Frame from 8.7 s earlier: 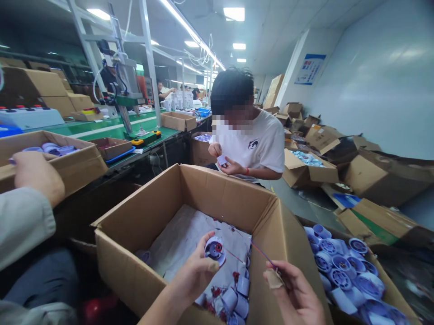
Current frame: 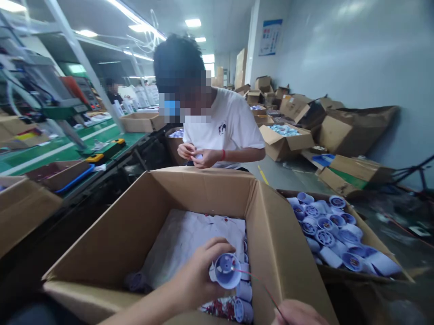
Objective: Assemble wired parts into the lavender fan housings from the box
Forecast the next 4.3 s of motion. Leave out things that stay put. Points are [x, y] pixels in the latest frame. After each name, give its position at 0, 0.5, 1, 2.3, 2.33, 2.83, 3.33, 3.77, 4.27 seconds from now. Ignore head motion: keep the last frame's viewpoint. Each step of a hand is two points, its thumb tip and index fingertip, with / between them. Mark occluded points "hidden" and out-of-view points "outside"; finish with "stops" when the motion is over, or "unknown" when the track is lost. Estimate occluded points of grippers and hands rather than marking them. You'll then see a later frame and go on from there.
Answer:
lavender fan housing: [227, 269] [213, 294] [227, 311] [229, 300] [230, 301] [243, 284] [344, 246] hidden hidden
left hand: [233, 295]/[235, 255] [228, 303]/[219, 270] [231, 320]/[237, 287] [229, 290]/[240, 288] [231, 289]/[242, 288] [239, 282]/[257, 281] [222, 255]/[227, 256] [249, 278]/[245, 269] unknown

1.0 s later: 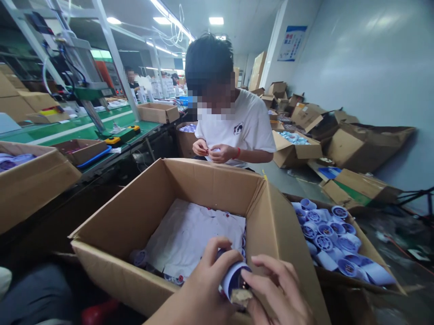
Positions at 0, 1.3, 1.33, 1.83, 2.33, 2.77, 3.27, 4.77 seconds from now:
lavender fan housing: [235, 280] [236, 272] [238, 273] [249, 262] [342, 251] hidden hidden hidden
left hand: [235, 289]/[245, 262] [236, 265]/[248, 263] [238, 264]/[250, 263] [244, 261]/[262, 261] [223, 244]/[228, 245] [245, 270]/[242, 262] unknown
right hand: [251, 285]/[241, 282] [236, 268]/[233, 236] [236, 265]/[235, 236] [243, 256]/[245, 234] [336, 237]/[344, 240] [309, 254]/[307, 247] [294, 253]/[287, 247] [269, 269]/[263, 254]

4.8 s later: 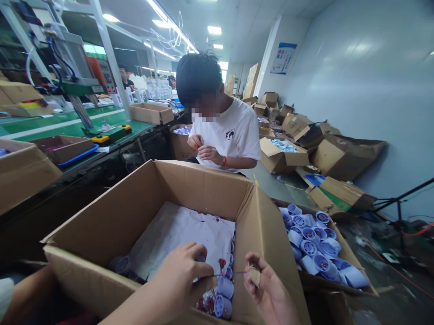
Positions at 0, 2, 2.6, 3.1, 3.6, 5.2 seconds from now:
lavender fan housing: [199, 265] [201, 245] [213, 250] [218, 251] [218, 246] hidden
small red wired part: [248, 270] [219, 263] hidden hidden hidden hidden
left hand: [213, 276]/[208, 286] [190, 230]/[200, 225] [206, 235]/[216, 229] [211, 235]/[214, 229] [215, 236]/[214, 223] unknown
right hand: [254, 275]/[249, 260] [215, 274]/[213, 262] [221, 258]/[215, 250] [219, 251]/[217, 235] [219, 244]/[220, 236] [264, 273]/[258, 263]

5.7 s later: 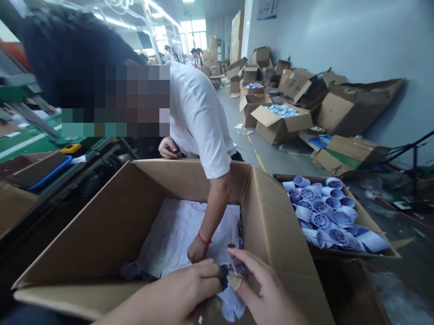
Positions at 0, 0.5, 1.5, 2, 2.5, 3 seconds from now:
lavender fan housing: [218, 278] [209, 322] [189, 303] [179, 297] [200, 311] [207, 315]
small red wired part: [235, 263] [232, 299] hidden hidden [220, 321] hidden
left hand: [205, 307]/[214, 317] outside [197, 311]/[183, 290] [199, 287]/[167, 289] [210, 309]/[196, 282] [218, 310]/[206, 300]
right hand: [237, 276]/[229, 258] [233, 309]/[225, 295] unknown

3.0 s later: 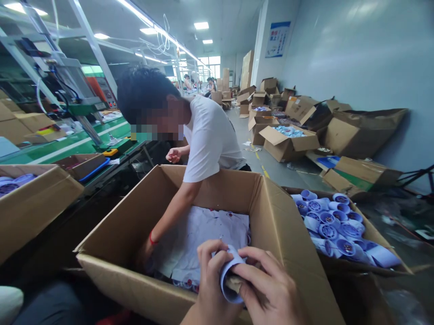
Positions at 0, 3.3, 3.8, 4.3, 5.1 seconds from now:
left hand: [240, 273]/[232, 258] [258, 305]/[252, 288] [251, 273]/[249, 274] [251, 262]/[248, 263] [241, 276]/[235, 294]
right hand: [248, 278]/[232, 275] [274, 270]/[263, 262] unknown

